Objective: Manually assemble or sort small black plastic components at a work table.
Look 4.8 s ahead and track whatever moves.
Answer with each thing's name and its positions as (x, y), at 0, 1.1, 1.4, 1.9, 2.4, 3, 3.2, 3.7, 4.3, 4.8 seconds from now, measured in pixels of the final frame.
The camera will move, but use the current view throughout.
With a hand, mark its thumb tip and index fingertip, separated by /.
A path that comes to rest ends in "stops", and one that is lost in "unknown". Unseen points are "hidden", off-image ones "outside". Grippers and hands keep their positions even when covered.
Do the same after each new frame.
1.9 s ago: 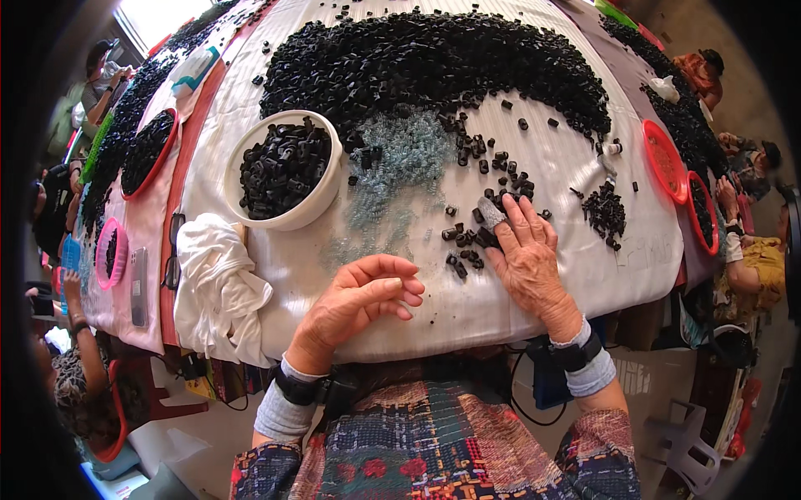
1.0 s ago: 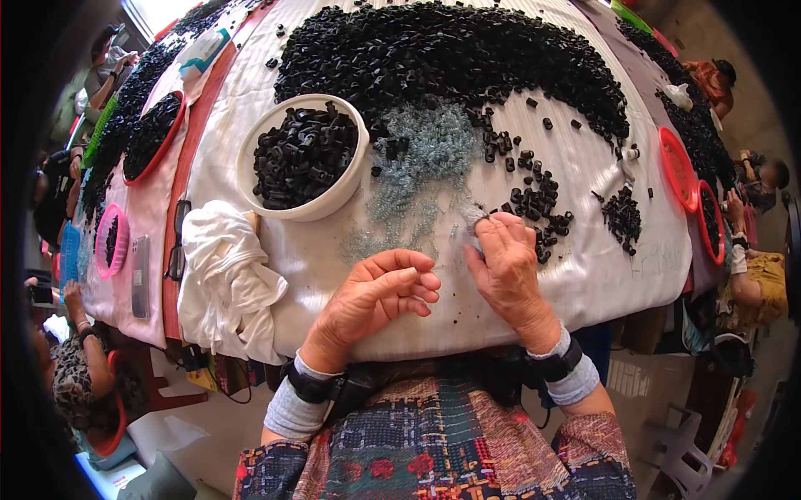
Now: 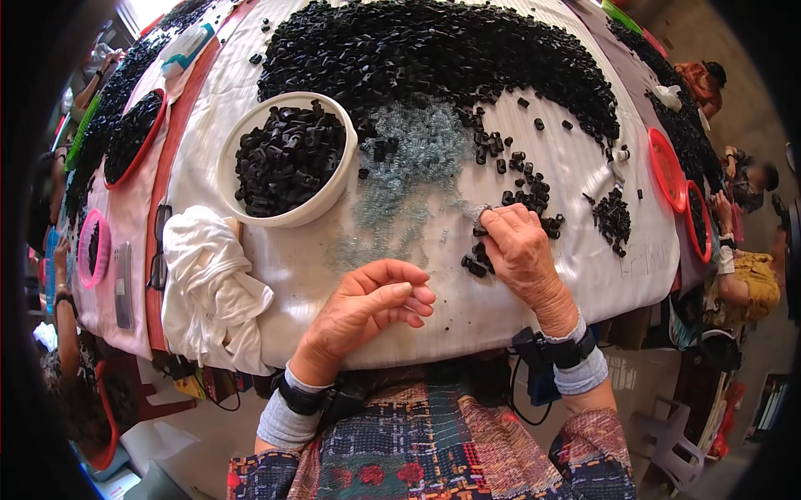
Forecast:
black plastic barrel housing: hidden (400, 262) (404, 268) (404, 267) (423, 279) (451, 285) (453, 285) (456, 284) (442, 275) (439, 278)
left hand: (401, 286)/(421, 276) (394, 270)/(400, 256) (398, 280)/(403, 263) (396, 278)/(402, 261) (420, 289)/(422, 274) (449, 298)/(449, 280) unknown
right hand: (492, 235)/(482, 217) (461, 238)/(461, 222) (453, 237)/(450, 221) (451, 240)/(443, 223) (462, 279)/(452, 261) (476, 288)/(476, 262) (476, 287)/(477, 260) (472, 283)/(476, 266) (511, 268)/(514, 252) (483, 266)/(480, 246)

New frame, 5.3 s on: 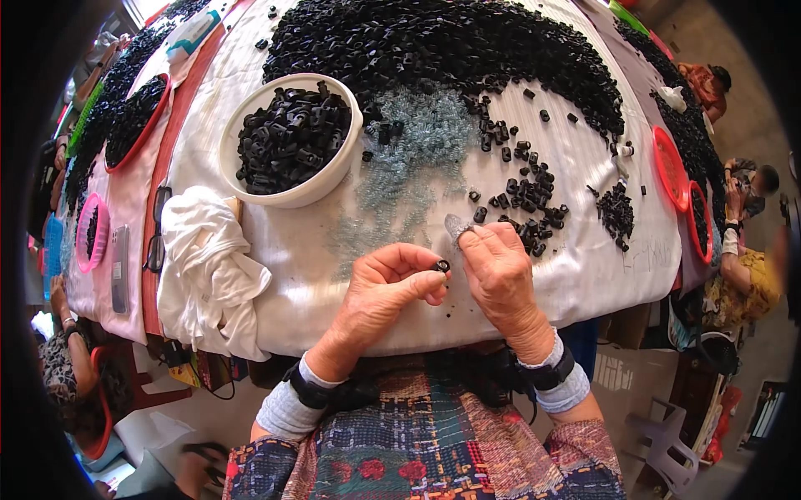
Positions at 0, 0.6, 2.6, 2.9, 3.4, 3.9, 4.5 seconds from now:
left hand: (435, 276)/(438, 262) (442, 275)/(441, 265) (441, 268)/(445, 267) (443, 271)/(447, 273) (444, 270)/(448, 273) (429, 255)/(439, 256) (446, 280)/(451, 280)
right hand: (470, 255)/(463, 235) (473, 254)/(486, 223) (436, 290)/(456, 264) (439, 288)/(456, 268) (446, 288)/(459, 268) (437, 274)/(455, 260) (442, 290)/(465, 266)

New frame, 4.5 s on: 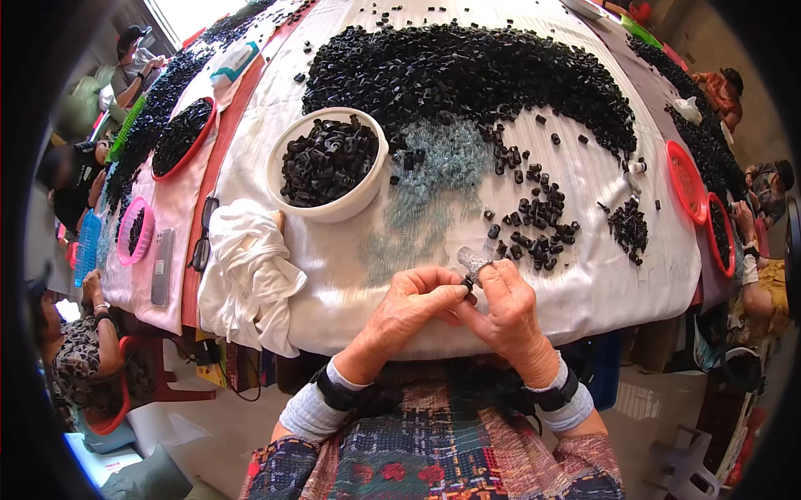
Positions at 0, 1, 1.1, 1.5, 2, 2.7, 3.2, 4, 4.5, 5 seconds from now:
black plastic barrel housing: (468, 284) (347, 183) (316, 162) hidden hidden hidden hidden hidden hidden hidden
black plastic barrel housing: hidden hidden hidden hidden hidden (485, 261) (449, 265) (454, 266) (468, 272) (471, 276)
tiny metal spring: hidden hidden hidden hidden hidden hidden hidden (483, 256) (469, 262) (477, 273)
left hand: (459, 286)/(466, 288) (333, 182)/(353, 185) (303, 164)/(323, 164) (278, 163)/(305, 151) (420, 255)/(435, 253) (451, 265)/(457, 263) (446, 260)/(448, 260) (450, 273)/(452, 263) (465, 284)/(465, 273) (471, 287)/(471, 276)
right hand: (457, 298)/(477, 275) (516, 266)/(527, 248) (531, 259)/(539, 244) (518, 257)/(521, 241) (496, 252)/(494, 233) (491, 274)/(495, 251) (511, 258)/(509, 241) (489, 263)/(490, 229) (478, 266)/(490, 222) (485, 279)/(492, 247)

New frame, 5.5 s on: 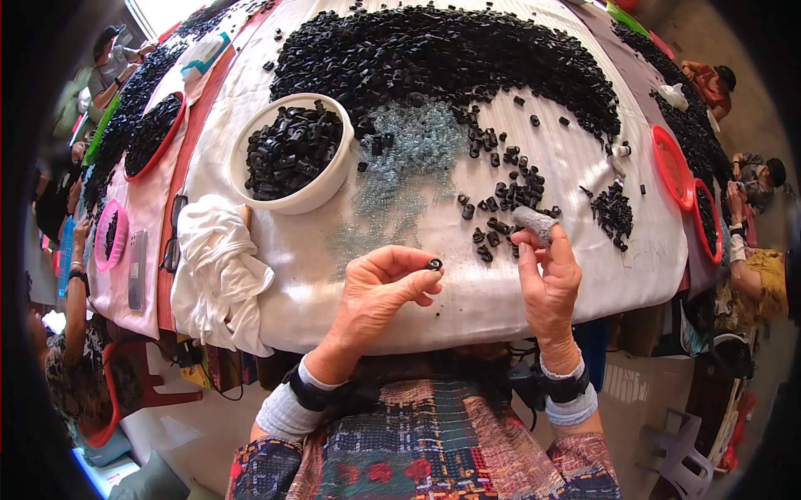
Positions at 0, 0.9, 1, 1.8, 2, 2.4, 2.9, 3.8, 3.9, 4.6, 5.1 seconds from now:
black plastic barrel housing: (434, 264) (435, 272) (434, 271) (439, 273) (438, 274) (440, 273) (438, 278) (444, 282) (439, 284) (445, 288) (364, 225)
left hand: (433, 275)/(432, 263) (431, 282)/(432, 271) (431, 282)/(432, 271) (438, 282)/(438, 271) (440, 281)/(439, 273) (442, 282)/(441, 273) (436, 283)/(437, 278) (438, 278)/(439, 276) (426, 266)/(432, 264) (443, 279)/(445, 284) (435, 301)/(434, 309)
right hand: (523, 248)/(525, 227) (488, 253)/(491, 233) (488, 253)/(491, 233) (452, 267)/(469, 237) (451, 269)/(470, 243) (455, 271)/(461, 256) (458, 290)/(453, 266) (439, 293)/(454, 278) (435, 291)/(454, 276) (438, 292)/(455, 279) (431, 308)/(441, 295)

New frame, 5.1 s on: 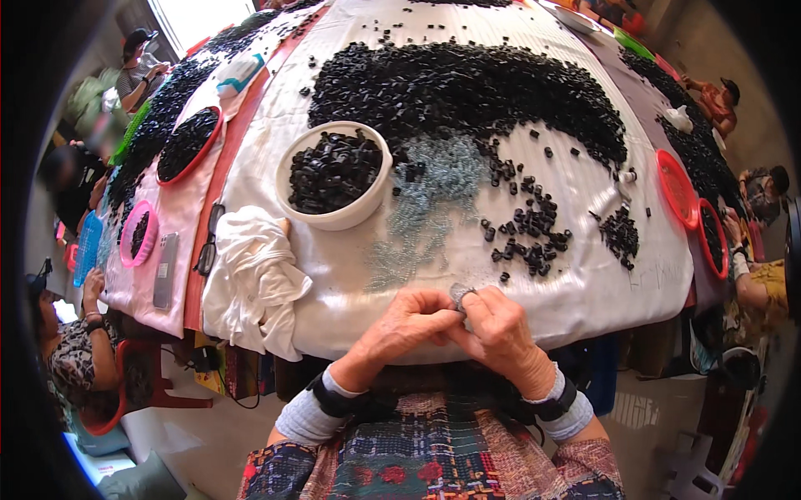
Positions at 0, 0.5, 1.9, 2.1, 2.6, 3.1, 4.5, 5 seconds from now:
black plastic barrel housing: (400, 243) (329, 183) hidden hidden hidden hidden hidden hidden
left hand: (461, 313)/(459, 321) (320, 186)/(341, 191) (445, 283)/(454, 285) (446, 285)/(455, 284) (441, 280)/(450, 282) stops
right hand: (457, 321)/(466, 308) (526, 279)/(534, 265) (497, 267)/(497, 243) (486, 269)/(480, 251) (509, 267)/(508, 252) (508, 282)/(508, 266) (520, 282)/(524, 262) (489, 264)/(496, 243)

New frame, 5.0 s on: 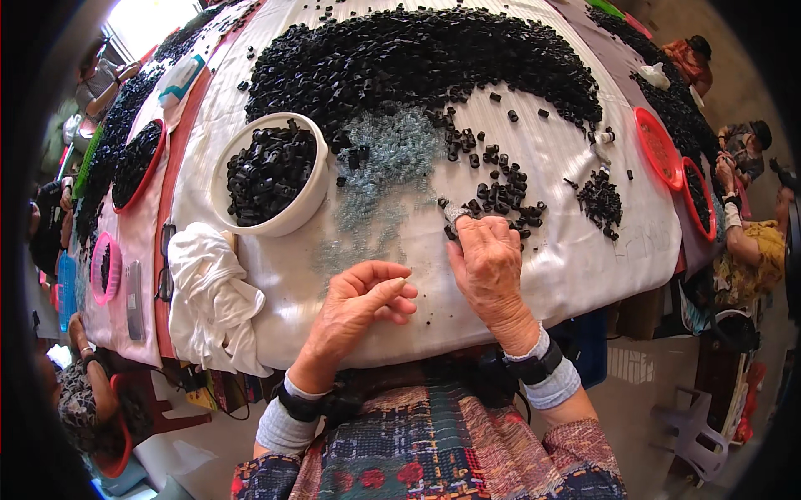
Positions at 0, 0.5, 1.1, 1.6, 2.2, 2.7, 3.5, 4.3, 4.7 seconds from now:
black plastic barrel housing: hidden hidden (399, 319) (386, 290) (403, 284) (419, 281) (427, 279) (422, 279) (420, 279)
left hand: (398, 279)/(406, 273) (400, 280)/(408, 273) (395, 321)/(398, 308) (372, 296)/(381, 284) (400, 295)/(402, 283) (422, 291)/(418, 278) (427, 289)/(426, 274) unknown
right hand: (453, 247)/(458, 224) (453, 251)/(450, 236) (415, 323)/(400, 302) (411, 275)/(400, 255) (420, 278)/(430, 233) (434, 278)/(444, 243) (442, 279)/(441, 258) (495, 268)/(498, 255) (487, 262)/(492, 250)

